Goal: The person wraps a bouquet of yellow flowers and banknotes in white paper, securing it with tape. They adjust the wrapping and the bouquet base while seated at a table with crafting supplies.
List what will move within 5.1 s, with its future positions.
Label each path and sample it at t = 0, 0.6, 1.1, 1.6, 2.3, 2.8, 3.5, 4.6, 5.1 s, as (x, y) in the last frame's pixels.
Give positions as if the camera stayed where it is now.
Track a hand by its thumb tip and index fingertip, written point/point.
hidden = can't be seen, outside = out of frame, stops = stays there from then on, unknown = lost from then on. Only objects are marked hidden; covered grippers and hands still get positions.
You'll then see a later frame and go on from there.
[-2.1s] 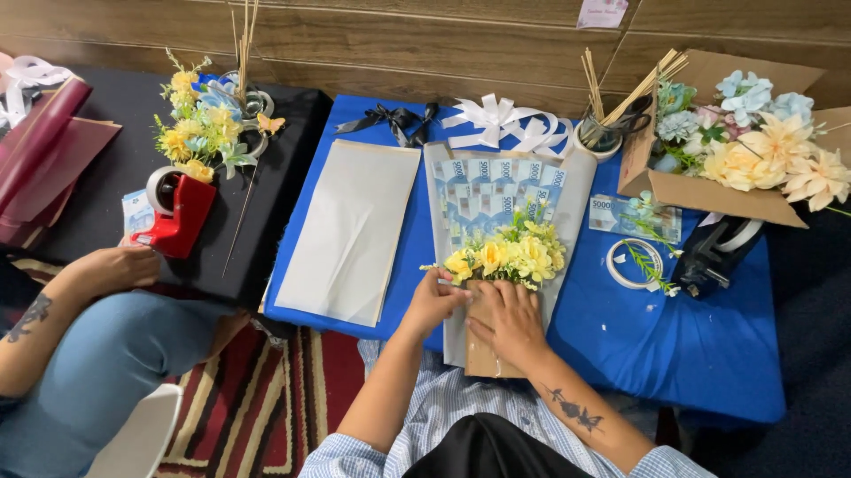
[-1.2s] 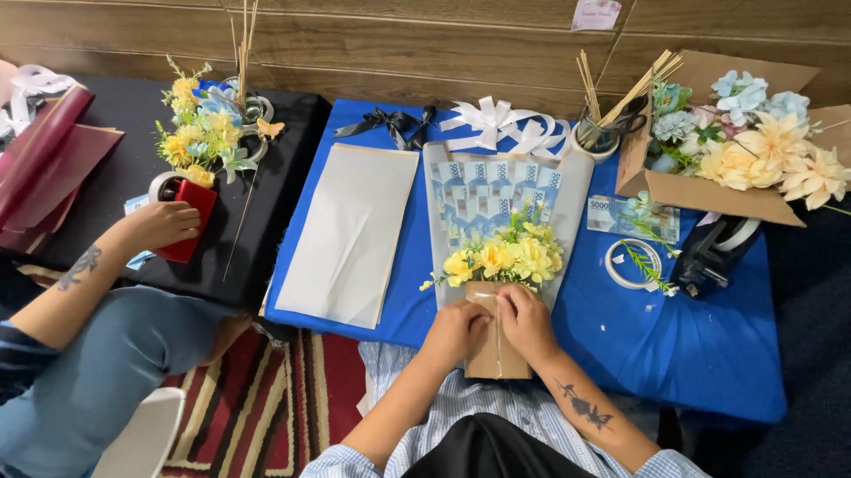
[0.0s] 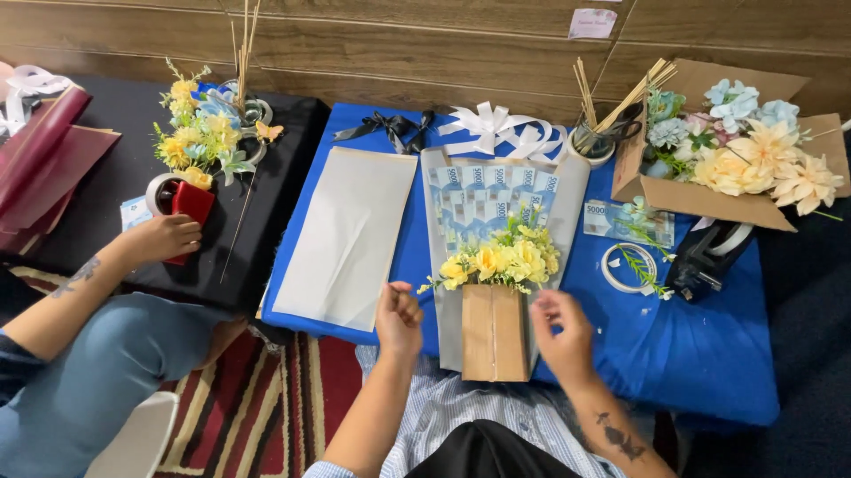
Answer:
bouquet of yellow flowers and banknotes on a cardboard base: (495, 263) (495, 263) (495, 263) (495, 263) (480, 241) (481, 258) stops
translucent white wrapping paper: (497, 239) (498, 241) (490, 228) (490, 229) (485, 231) stops
left hand: (382, 283)/(407, 287) (426, 227)/(423, 236) (419, 220)/(418, 222) (420, 223)/(416, 233) (418, 234)/(412, 244) (413, 234)/(411, 243) (402, 230)/(396, 235) (402, 184)/(398, 190) (402, 174)/(398, 181)
right hand: (533, 307)/(540, 295) (554, 254)/(576, 225) (549, 242)/(551, 207) (547, 232)/(556, 200) (492, 280)/(525, 256) (488, 323)/(499, 302) (570, 254)/(565, 259) (543, 170)/(542, 150) (550, 150)/(549, 138)

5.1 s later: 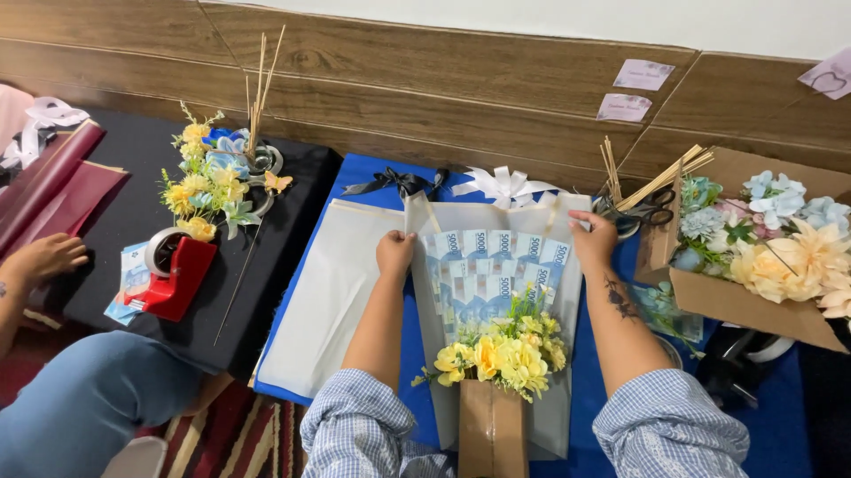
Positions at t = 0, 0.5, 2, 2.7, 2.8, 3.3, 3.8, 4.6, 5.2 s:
left hand: (413, 236)/(409, 243) (413, 235)/(408, 241) (436, 370)/(439, 352) (448, 389)/(438, 368) (449, 391)/(440, 370) (451, 385)/(433, 370) (453, 384)/(430, 371) (455, 404)/(448, 392) (456, 401)/(459, 380)
right hand: (571, 223)/(571, 211) (573, 224)/(575, 211) (564, 344)/(583, 325) (582, 337)/(589, 341) (579, 372)/(587, 377) (537, 381)/(542, 378) (524, 385)/(534, 358) (527, 401)/(527, 391) (526, 393)/(530, 393)

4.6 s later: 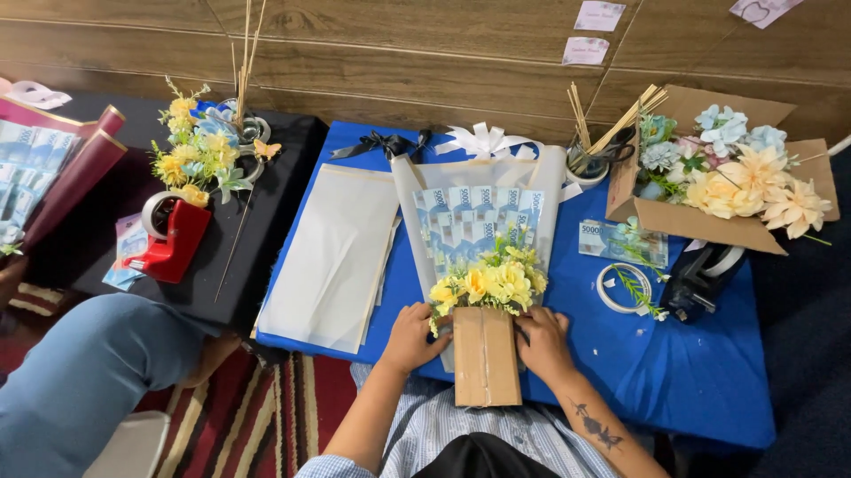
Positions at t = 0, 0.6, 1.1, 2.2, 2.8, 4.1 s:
left hand: (451, 337)/(444, 326) (452, 333)/(454, 314) stops
right hand: (518, 334)/(517, 325) (516, 328)/(520, 328) (517, 323)/(523, 320) (497, 377)/(474, 338) (507, 373)/(474, 337) (505, 371)/(473, 337)

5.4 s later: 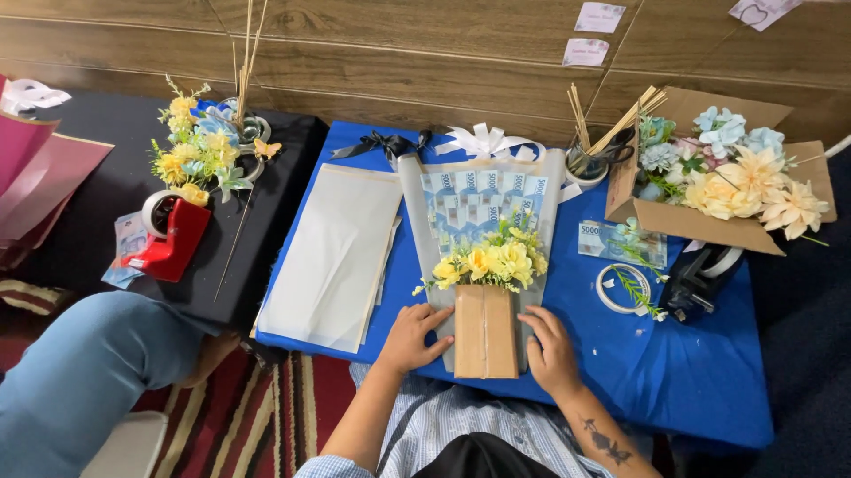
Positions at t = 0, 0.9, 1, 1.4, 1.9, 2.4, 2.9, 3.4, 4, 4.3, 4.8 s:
left hand: (453, 338)/(452, 308) (484, 321)/(495, 299) (492, 323)/(503, 303) (496, 338)/(512, 303) (498, 340)/(505, 323) (423, 319)/(422, 310) (440, 334)/(450, 310) (453, 337)/(452, 301) (453, 336)/(454, 301) (453, 336)/(454, 300) (426, 318)/(419, 302)
right hand: (534, 335)/(519, 316) (499, 343)/(495, 321) (505, 339)/(498, 327) (501, 348)/(505, 337) (571, 324)/(574, 325) (628, 331)/(636, 336) (627, 330)/(647, 300) (511, 365)/(475, 337) (511, 375)/(477, 346) (512, 377)/(477, 346) (537, 352)/(538, 314)

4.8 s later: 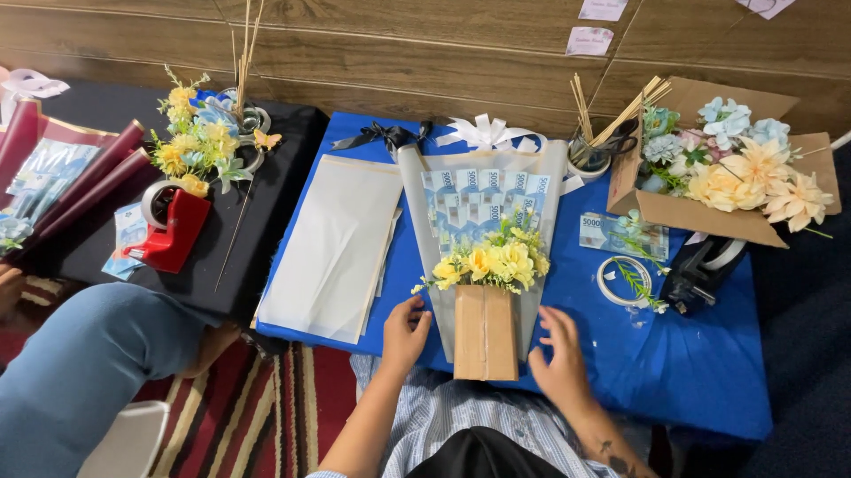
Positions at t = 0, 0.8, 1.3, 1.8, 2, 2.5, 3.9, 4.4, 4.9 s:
left hand: (427, 312)/(419, 295) (471, 324)/(451, 314) (469, 321)/(452, 312) (466, 320)/(451, 308) (465, 319)/(451, 307) (465, 318)/(445, 302) (451, 303)/(445, 301) (452, 302)/(445, 297) (451, 306)/(452, 291)
right hand: (538, 346)/(539, 308) (523, 308)/(525, 307) (521, 304)/(521, 302) (519, 303)/(523, 301) (516, 304)/(525, 304) (515, 305)/(521, 302) (503, 315)/(514, 306) stops

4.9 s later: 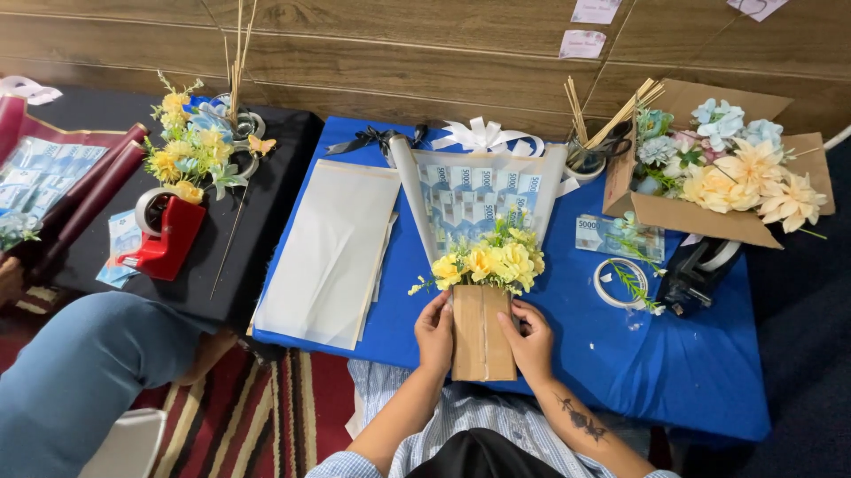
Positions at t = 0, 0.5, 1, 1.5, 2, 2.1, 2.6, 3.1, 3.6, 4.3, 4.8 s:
translucent white wrapping paper: (479, 227) (477, 230) (478, 229) (479, 228) (496, 231) stops
left hand: (447, 307)/(447, 292) (445, 305)/(441, 304) (450, 306)/(449, 301) (469, 322)/(445, 300) (485, 339)/(421, 286) (484, 335)/(422, 285) (473, 324)/(422, 286) (470, 328)/(422, 288) (470, 329)/(423, 289) (467, 322)/(423, 280) (466, 325)/(422, 280)
right hand: (499, 316)/(509, 307) (498, 314)/(508, 305) (499, 314)/(508, 306) (501, 318)/(503, 309) (477, 339)/(472, 318) (482, 342)/(472, 318) (481, 337)/(475, 316) (506, 304)/(508, 302) (547, 279)/(538, 285) (697, 290)/(707, 283) (708, 264)/(701, 270)

